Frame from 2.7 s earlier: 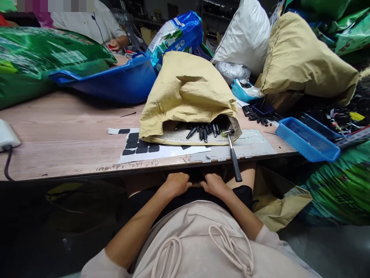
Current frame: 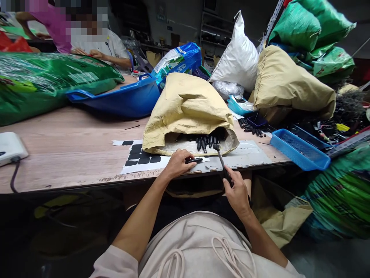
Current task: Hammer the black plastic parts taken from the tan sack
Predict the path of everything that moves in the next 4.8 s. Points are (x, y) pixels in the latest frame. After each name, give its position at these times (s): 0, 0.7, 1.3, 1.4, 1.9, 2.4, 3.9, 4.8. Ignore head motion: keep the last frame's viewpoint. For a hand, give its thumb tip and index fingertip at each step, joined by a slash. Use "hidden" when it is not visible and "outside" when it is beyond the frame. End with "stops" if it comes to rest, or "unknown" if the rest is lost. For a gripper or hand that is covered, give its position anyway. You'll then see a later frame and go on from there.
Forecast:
small hammer with black handle: (223, 164) (223, 166) (222, 166) (223, 166) (224, 164) (208, 172) (222, 166) (222, 166)
black plastic part: (194, 161) (194, 186) hidden hidden hidden hidden hidden hidden
left hand: (194, 163)/(194, 161) (195, 187)/(197, 182) (186, 145)/(186, 144) (183, 138)/(178, 139) (191, 157)/(191, 154) (195, 161)/(195, 158) (196, 160)/(195, 160) unknown
right hand: (226, 178)/(224, 166) (225, 177)/(222, 164) (224, 177)/(222, 163) (224, 177)/(222, 163) (223, 176)/(223, 163) (211, 186)/(209, 170) (218, 175)/(221, 162) (218, 176)/(220, 163)

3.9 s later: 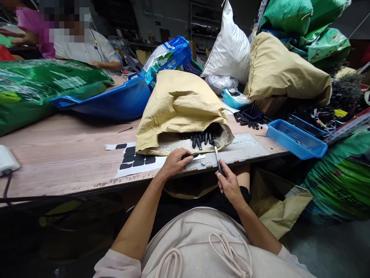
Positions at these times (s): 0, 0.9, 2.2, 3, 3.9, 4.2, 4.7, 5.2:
small hammer with black handle: (219, 162) (218, 162) (220, 160) (200, 164) (199, 165) (206, 163) (219, 159) (218, 160)
black plastic part: hidden hidden (188, 150) (185, 150) (185, 150) (189, 150) (204, 177) hidden
right hand: (215, 171)/(217, 158) (214, 172)/(217, 159) (217, 172)/(220, 157) (202, 177)/(201, 162) (200, 177)/(199, 163) unknown

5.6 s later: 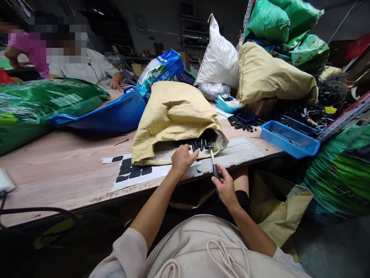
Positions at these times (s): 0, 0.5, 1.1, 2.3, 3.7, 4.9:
small hammer with black handle: (214, 164) (215, 166) (209, 167) (197, 176) (214, 168) (214, 169)
black plastic part: hidden (186, 154) (188, 163) (185, 162) hidden hidden
left hand: (196, 151)/(191, 152) (186, 157)/(185, 155) (188, 165)/(188, 162) (187, 166)/(186, 162) (203, 192)/(204, 195) (184, 169)/(183, 170)
right hand: (211, 176)/(214, 164) (212, 175)/(214, 163) (208, 182)/(208, 167) (197, 190)/(197, 175) (209, 178)/(215, 167) (210, 178)/(214, 167)

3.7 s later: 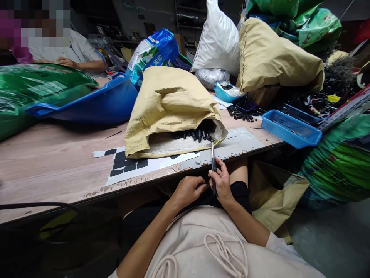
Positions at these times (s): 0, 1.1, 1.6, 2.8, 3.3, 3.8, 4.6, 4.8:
small hammer with black handle: (213, 160) (214, 161) (214, 157) (201, 167) (209, 163) (216, 159) stops
black plastic part: hidden (187, 156) (187, 155) (186, 155) (187, 155) (201, 185) hidden hidden
left hand: (202, 183)/(204, 186) (182, 162)/(181, 162) (188, 159)/(188, 157) (188, 159)/(188, 156) (189, 158)/(188, 157) (200, 186)/(202, 183) (196, 146)/(199, 146) (187, 134)/(190, 130)
right hand: (209, 170)/(214, 159) (209, 170)/(213, 159) (208, 171)/(212, 158) (203, 181)/(201, 169) unknown

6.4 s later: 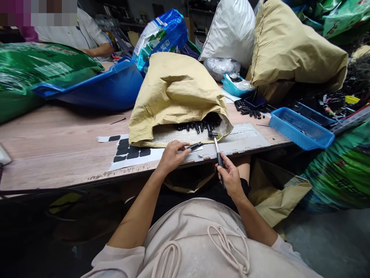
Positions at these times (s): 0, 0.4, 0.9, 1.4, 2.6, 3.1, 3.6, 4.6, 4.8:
small hammer with black handle: (219, 154) (221, 152) (224, 150) (212, 156) (210, 156) (222, 151) stops
left hand: (189, 150)/(190, 146) (191, 151)/(192, 147) (190, 150)/(192, 146) (191, 150)/(191, 147) (191, 151)/(190, 148) (191, 148)/(191, 148) (192, 178)/(195, 175) (178, 127)/(173, 123) (178, 128)/(173, 127)

